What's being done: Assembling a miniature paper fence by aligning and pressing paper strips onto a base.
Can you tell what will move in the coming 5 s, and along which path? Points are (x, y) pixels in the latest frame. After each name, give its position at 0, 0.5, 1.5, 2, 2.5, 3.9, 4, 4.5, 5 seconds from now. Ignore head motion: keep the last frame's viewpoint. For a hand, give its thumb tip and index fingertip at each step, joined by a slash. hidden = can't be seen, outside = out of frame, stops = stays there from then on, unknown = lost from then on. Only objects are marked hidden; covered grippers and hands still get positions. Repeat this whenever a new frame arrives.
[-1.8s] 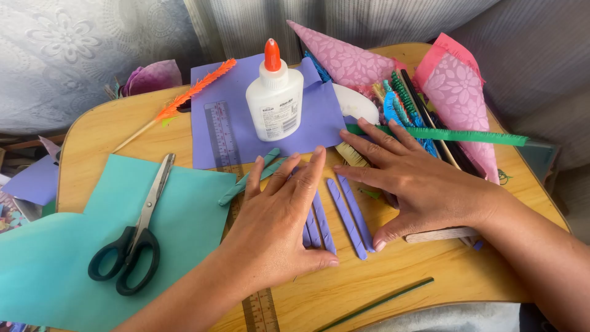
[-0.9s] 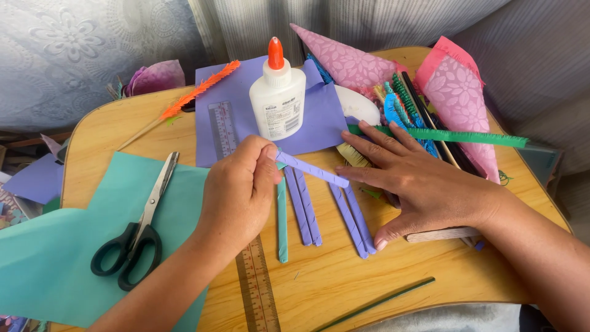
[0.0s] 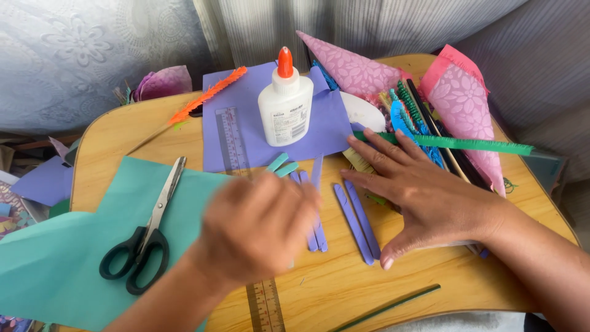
purple paper-wrapped stick: (316, 180) (333, 205) (327, 226) (329, 214) (325, 211) (324, 212) (324, 212) (329, 207) (328, 205)
purple paper-wrapped stick: (353, 223) (353, 223) (353, 223) (343, 202) (340, 198) (345, 202) stops
purple paper-wrapped stick: (363, 219) (363, 219) (363, 219) (354, 205) (360, 203) stops
purple paper-wrapped stick: (317, 226) (317, 226) (317, 226) (317, 226) (317, 226) (317, 226) (317, 226) (318, 207) (319, 207)
left hand: (313, 188)/(306, 196) (350, 245)/(333, 248) (355, 258)/(337, 172) (349, 241)/(343, 155) (345, 241)/(342, 156) (328, 259)/(334, 146) (328, 259)/(334, 150) (332, 248)/(341, 151) (324, 254)/(330, 149)
right hand: (380, 272)/(339, 173) (359, 261)/(331, 172) (360, 257)/(333, 157) (365, 246)/(340, 151) (371, 218)/(347, 157) (374, 249)/(345, 160) (373, 247)/(348, 157) (363, 248)/(344, 153) (364, 246)/(346, 156)

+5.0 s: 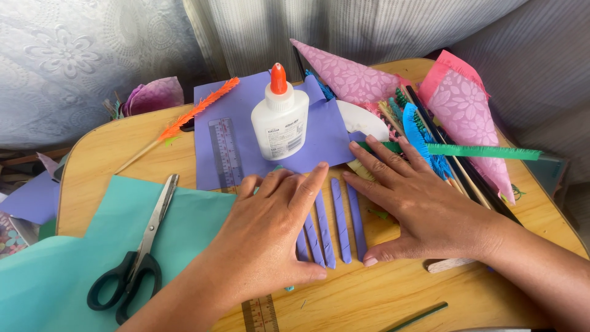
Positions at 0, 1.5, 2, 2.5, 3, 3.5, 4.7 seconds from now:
purple paper-wrapped stick: (302, 245) (298, 241) (295, 246) (292, 225) stops
teal paper-wrapped stick: (289, 289) (289, 289) (289, 289) (289, 289) (267, 241) (259, 234) (351, 258)
clear plastic ruler: (241, 228) (241, 228) (241, 228) (241, 228) (241, 228) (239, 237) (244, 187)
left hand: (321, 275)/(324, 166) (305, 267)/(310, 168) (315, 272)/(318, 164) (287, 227)/(283, 189) (263, 224)/(262, 197) (263, 214)/(271, 199) (342, 251)/(347, 259)
right hand: (362, 265)/(341, 171) (365, 269)/(342, 172) (365, 274)/(344, 167) (366, 274)/(340, 169) (374, 212)/(345, 169) (377, 209)/(347, 172) (375, 222)/(345, 173)

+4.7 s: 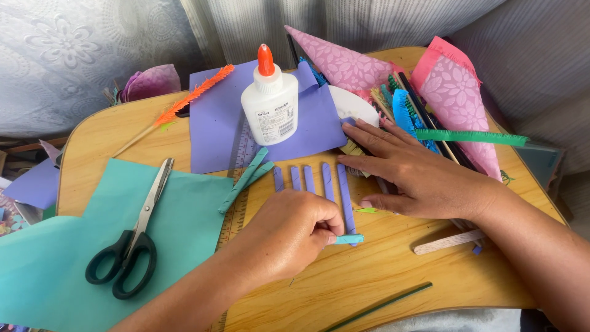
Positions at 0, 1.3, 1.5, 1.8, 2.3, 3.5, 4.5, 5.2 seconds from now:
purple paper-wrapped stick: (310, 182) (299, 221) (295, 210) (290, 202) (290, 202) (290, 202) (283, 181) (284, 179)
teal paper-wrapped stick: (339, 240) (318, 235) (312, 232) (314, 232) (315, 233) (320, 234) (325, 237) (331, 245)
left hand: (331, 233)/(335, 240) (319, 265)/(301, 209) (313, 269)/(300, 171) (313, 259)/(298, 164) (305, 249)/(299, 165) (295, 237)/(300, 226) (299, 237)/(293, 241) (314, 245)/(298, 244)
right hand: (363, 205)/(335, 157) (357, 220)/(328, 162) (354, 235)/(322, 184) (352, 232)/(319, 188) (353, 231)/(319, 191) (362, 212)/(328, 186) (357, 218)/(327, 197) (355, 217)/(324, 206)

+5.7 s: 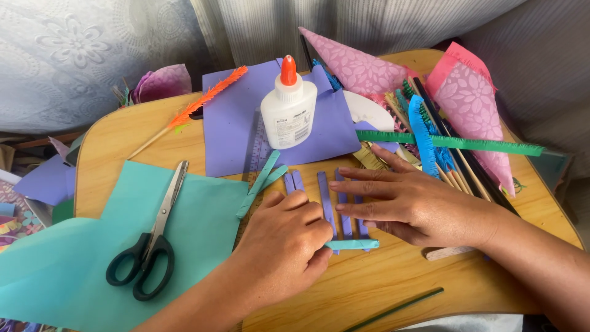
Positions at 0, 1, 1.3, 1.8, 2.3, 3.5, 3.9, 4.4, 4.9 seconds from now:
purple paper-wrapped stick: (298, 182) (298, 182) (298, 182) (298, 182) (300, 185) (304, 189) (305, 210) stops
purple paper-wrapped stick: (289, 183) (293, 208) (292, 212) (288, 183) stops
teal paper-wrapped stick: (345, 244) (326, 245) (326, 246) (341, 243) stops
left hand: (328, 248)/(313, 248) (303, 221)/(303, 202) (303, 221)/(305, 200) (329, 262)/(321, 246) (337, 253)/(323, 244) (320, 243)/(313, 253) stops
right hand: (369, 223)/(337, 213) (366, 243)/(331, 241) (367, 242)/(332, 242) (374, 228)/(345, 231) (374, 227)/(345, 231) (372, 229)/(346, 234) (372, 229)/(353, 235) (372, 226)/(356, 236) (375, 225)/(355, 234)

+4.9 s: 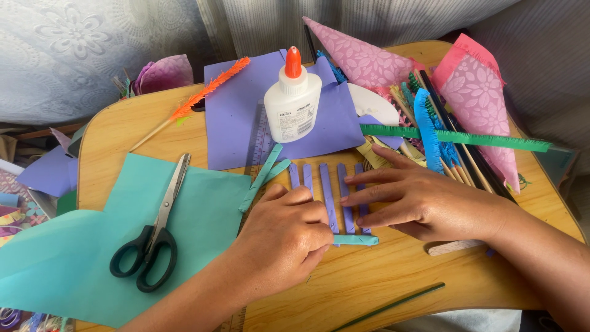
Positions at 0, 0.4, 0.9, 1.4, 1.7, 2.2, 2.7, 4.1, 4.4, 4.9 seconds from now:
purple paper-wrapped stick: (330, 204) (328, 204) (328, 204) (328, 204) (328, 204) (328, 204) (328, 204) (325, 189) (328, 203) (327, 203)
purple paper-wrapped stick: (347, 205) (347, 205) (347, 205) (347, 205) (347, 205) (347, 205) (347, 205) (344, 187) (346, 199) (344, 191)
purple paper-wrapped stick: (363, 206) (363, 206) (363, 206) (363, 206) (363, 206) (363, 206) (363, 206) (360, 185) (361, 197) (360, 189)
purple paper-wrapped stick: (308, 182) (308, 182) (308, 182) (308, 182) (308, 182) (308, 182) (308, 182) (308, 182) (308, 182) (312, 202)
purple paper-wrapped stick: (295, 177) (295, 177) (295, 177) (297, 204) (297, 203) (296, 181) stops
teal paper-wrapped stick: (349, 240) (343, 238) (334, 239) (333, 239) (334, 239) (334, 239) (334, 238) (331, 240) (340, 242) (334, 241)
left hand: (325, 234)/(315, 248) (313, 232)/(329, 241) (295, 231)/(296, 241) (299, 202)/(298, 193) (299, 207)/(294, 198) (298, 207)/(299, 193) (298, 204)/(297, 194) (307, 242)/(302, 241) (304, 241)/(302, 244) (302, 237)/(298, 244)
right hand: (380, 220)/(360, 229) (377, 234)/(357, 242) (377, 233)/(357, 243) (374, 237)/(357, 243) (374, 239)/(355, 243) (372, 240)/(356, 243) (371, 239)/(358, 241) (367, 293)/(315, 228) (377, 262)/(332, 227) (376, 270)/(336, 240)

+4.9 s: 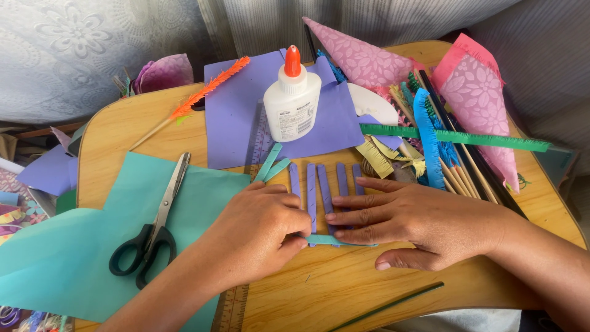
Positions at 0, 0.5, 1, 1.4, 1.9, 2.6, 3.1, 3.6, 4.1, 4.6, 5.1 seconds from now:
purple paper-wrapped stick: (344, 191) (343, 189) (346, 204) (346, 204) (346, 204) (342, 186) (344, 185) (346, 203) stops
purple paper-wrapped stick: (360, 188) (359, 187) (362, 205) (362, 205) (362, 205) (357, 182) (358, 180) (363, 205) stops
teal paper-wrapped stick: (334, 241) (335, 240) (335, 239) (334, 239) (336, 241) (337, 242) (338, 242) (335, 246) (306, 184) (329, 170) (329, 167)
left hand: (302, 237)/(298, 243) (301, 236)/(298, 242) (301, 240)/(298, 237) (303, 245)/(302, 238) (298, 238)/(298, 241) (309, 244)/(304, 243) (305, 240)/(305, 241) (303, 241)/(298, 244) (281, 195)/(277, 193) (298, 175)/(299, 173) (299, 170)/(303, 168)
right hand: (376, 269)/(335, 240) (374, 265)/(335, 239) (377, 246)/(340, 230) (378, 243)/(343, 228) (379, 245)/(345, 229) (386, 300)/(324, 227) (384, 301)/(325, 229) (394, 286)/(334, 221) (385, 185)/(360, 154) (386, 178)/(366, 165) (383, 171)/(375, 161)

